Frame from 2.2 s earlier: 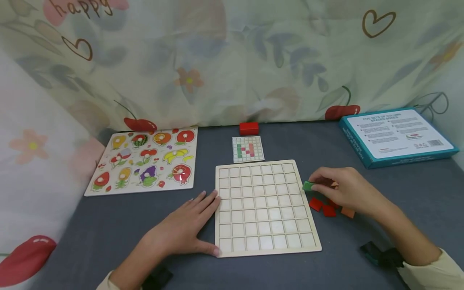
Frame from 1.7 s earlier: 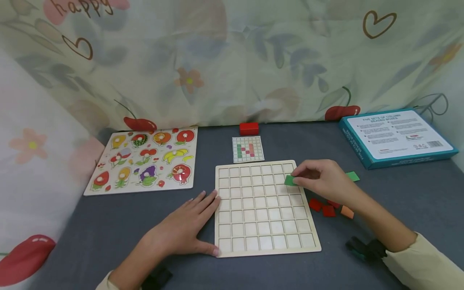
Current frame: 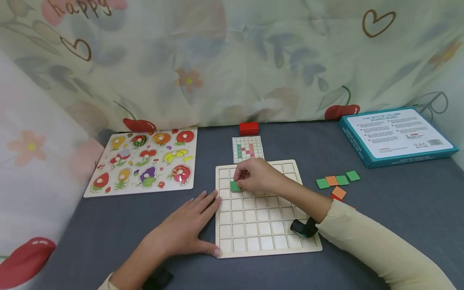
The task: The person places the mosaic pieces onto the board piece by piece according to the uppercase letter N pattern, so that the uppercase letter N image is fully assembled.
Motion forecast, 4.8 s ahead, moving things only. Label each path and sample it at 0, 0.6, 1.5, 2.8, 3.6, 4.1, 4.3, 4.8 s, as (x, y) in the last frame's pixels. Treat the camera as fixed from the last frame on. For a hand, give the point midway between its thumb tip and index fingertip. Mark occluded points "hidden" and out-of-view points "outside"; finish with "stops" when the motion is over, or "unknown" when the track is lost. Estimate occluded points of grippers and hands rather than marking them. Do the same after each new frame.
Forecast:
right hand: (237, 182) (238, 187) (237, 193) (310, 179) (317, 183) (319, 183) (319, 181) (313, 179)

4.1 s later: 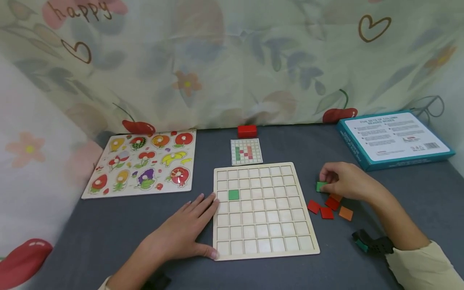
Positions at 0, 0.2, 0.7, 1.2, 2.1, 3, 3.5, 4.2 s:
green square mosaic tile: (320, 186) (320, 186) (313, 185) (299, 185) (273, 188) (244, 201) (236, 206) (233, 207)
right hand: (317, 185) (316, 183) (311, 181) (297, 181) (274, 184) (247, 195) (239, 200) (236, 202)

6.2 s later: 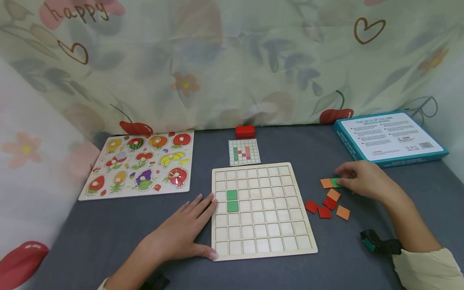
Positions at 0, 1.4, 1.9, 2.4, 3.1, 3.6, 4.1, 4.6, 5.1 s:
green square mosaic tile: (336, 182) (333, 172) (302, 186) (276, 200) (244, 214) (233, 219) stops
right hand: (331, 177) (330, 170) (301, 182) (275, 197) (246, 208) (235, 213) (234, 215) (238, 212) (284, 182)

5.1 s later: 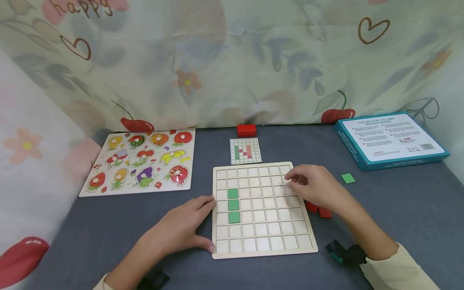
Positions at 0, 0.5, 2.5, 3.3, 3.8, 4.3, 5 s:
green square mosaic tile: (348, 178) (346, 178) (326, 173) (291, 192) (268, 208) (245, 224) (234, 231)
right hand: (285, 181) (339, 172) (322, 171) (289, 187) (267, 202) (245, 218) (235, 226)

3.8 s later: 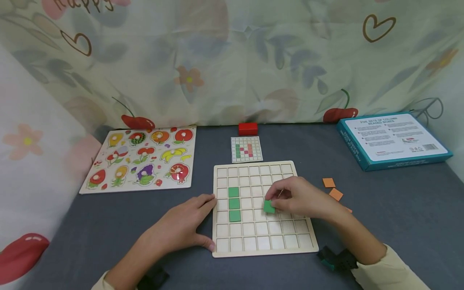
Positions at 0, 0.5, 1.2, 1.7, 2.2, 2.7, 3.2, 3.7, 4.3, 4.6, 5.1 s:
green square mosaic tile: (269, 207) (245, 223) (234, 230) stops
red square mosaic tile: (313, 205) (313, 205) (313, 205) (313, 205) (313, 205) (313, 205) (313, 205) (313, 205) (313, 204) (314, 203) (302, 202)
right hand: (268, 201) (246, 217) (235, 225) (235, 225) (235, 223) (236, 224) (256, 214) (299, 202) (311, 206) (313, 204) (301, 202)

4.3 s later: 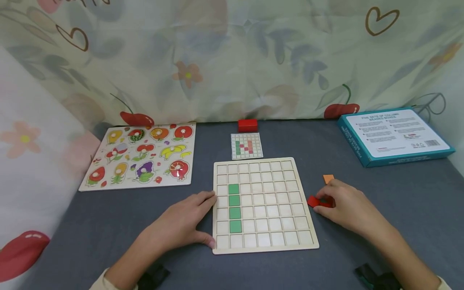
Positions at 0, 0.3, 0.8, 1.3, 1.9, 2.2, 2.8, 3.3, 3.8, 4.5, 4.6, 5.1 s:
red square mosaic tile: (313, 201) (314, 200) (303, 199) (281, 201) (256, 200) (249, 200) stops
right hand: (312, 203) (313, 201) (302, 199) (283, 200) (259, 198) (252, 198) (249, 198) (265, 196) (307, 202) (319, 206) stops

